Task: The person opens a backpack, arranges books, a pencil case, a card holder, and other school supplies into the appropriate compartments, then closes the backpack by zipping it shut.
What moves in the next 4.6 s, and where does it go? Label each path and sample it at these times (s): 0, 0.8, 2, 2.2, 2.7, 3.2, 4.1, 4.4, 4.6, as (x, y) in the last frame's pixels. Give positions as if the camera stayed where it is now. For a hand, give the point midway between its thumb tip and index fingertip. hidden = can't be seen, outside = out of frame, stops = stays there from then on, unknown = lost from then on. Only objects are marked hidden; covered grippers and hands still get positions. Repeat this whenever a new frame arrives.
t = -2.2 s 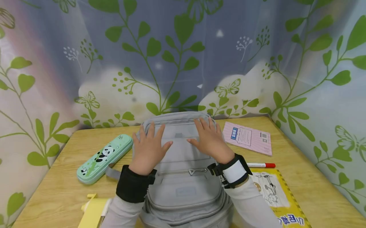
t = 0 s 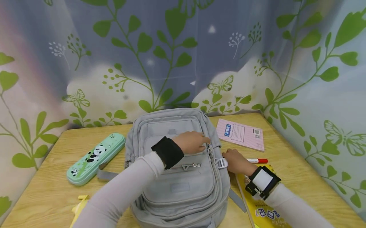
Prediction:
left hand: (207, 145) (215, 156) (227, 197) (225, 201) (210, 201) (183, 214) (119, 190) unknown
right hand: (221, 160) (234, 183) (224, 181) (223, 180) (218, 194) (224, 193) (223, 197) stops

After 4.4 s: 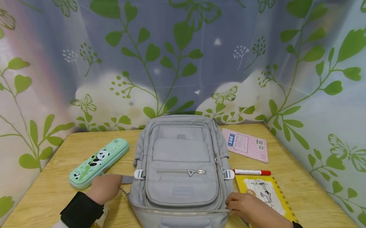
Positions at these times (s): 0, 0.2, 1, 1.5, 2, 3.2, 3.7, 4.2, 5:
pink notebook: (245, 145) (245, 145) (245, 145) (245, 145) (245, 145) (247, 149) (252, 143) (262, 158) (198, 180)
right hand: (224, 208) (223, 208) (221, 184) (221, 157) (241, 131) (251, 144) (259, 133) (269, 140) (211, 165)

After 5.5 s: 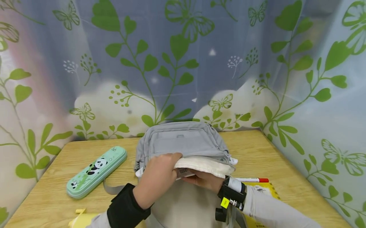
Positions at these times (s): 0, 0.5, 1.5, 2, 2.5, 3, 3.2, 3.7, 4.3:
yellow book: (261, 203) (261, 203) (261, 203) (265, 209) (264, 208) (264, 206) (270, 202) (280, 167) (209, 213)
left hand: (177, 163) (176, 163) (177, 169) (177, 171) (177, 173) (176, 173) (177, 172) (178, 166) (180, 157)
right hand: (184, 162) (181, 165) (264, 182) (255, 186) (255, 186) (262, 177) (270, 170) (296, 138) (201, 177)

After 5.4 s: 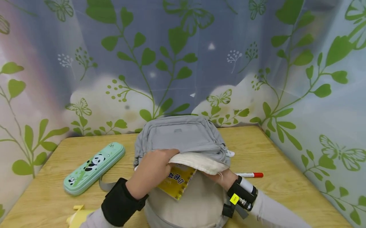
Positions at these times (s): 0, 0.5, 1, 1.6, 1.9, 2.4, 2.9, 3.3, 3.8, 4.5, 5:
left hand: (176, 156) (177, 158) (175, 160) (177, 198) (137, 185) (138, 186) (134, 200) (143, 215) (159, 218) (145, 224) (145, 200)

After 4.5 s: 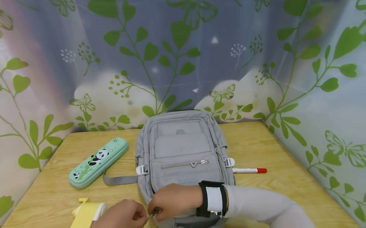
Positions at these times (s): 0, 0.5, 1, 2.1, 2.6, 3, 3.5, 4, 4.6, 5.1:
left hand: (148, 217) (148, 195) (158, 201) (157, 202) (184, 222) (183, 224) (182, 224) (180, 208) (194, 157) (205, 153)
right hand: (155, 214) (157, 214) (166, 218) (227, 209) (228, 206) (238, 183) (231, 159) (228, 159) (217, 161) (224, 159)

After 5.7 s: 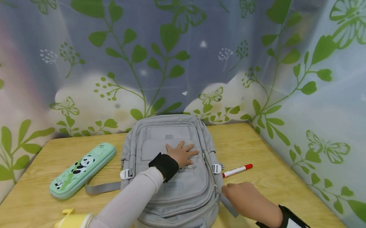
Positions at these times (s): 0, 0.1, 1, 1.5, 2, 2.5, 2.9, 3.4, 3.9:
left hand: (195, 155) (195, 155) (198, 167) (203, 203) (196, 212) (184, 205) (142, 204) (125, 191) (131, 198)
right hand: (227, 192) (227, 201) (210, 198) (205, 194) (201, 193) (198, 190) (202, 189) (202, 191) (179, 198)

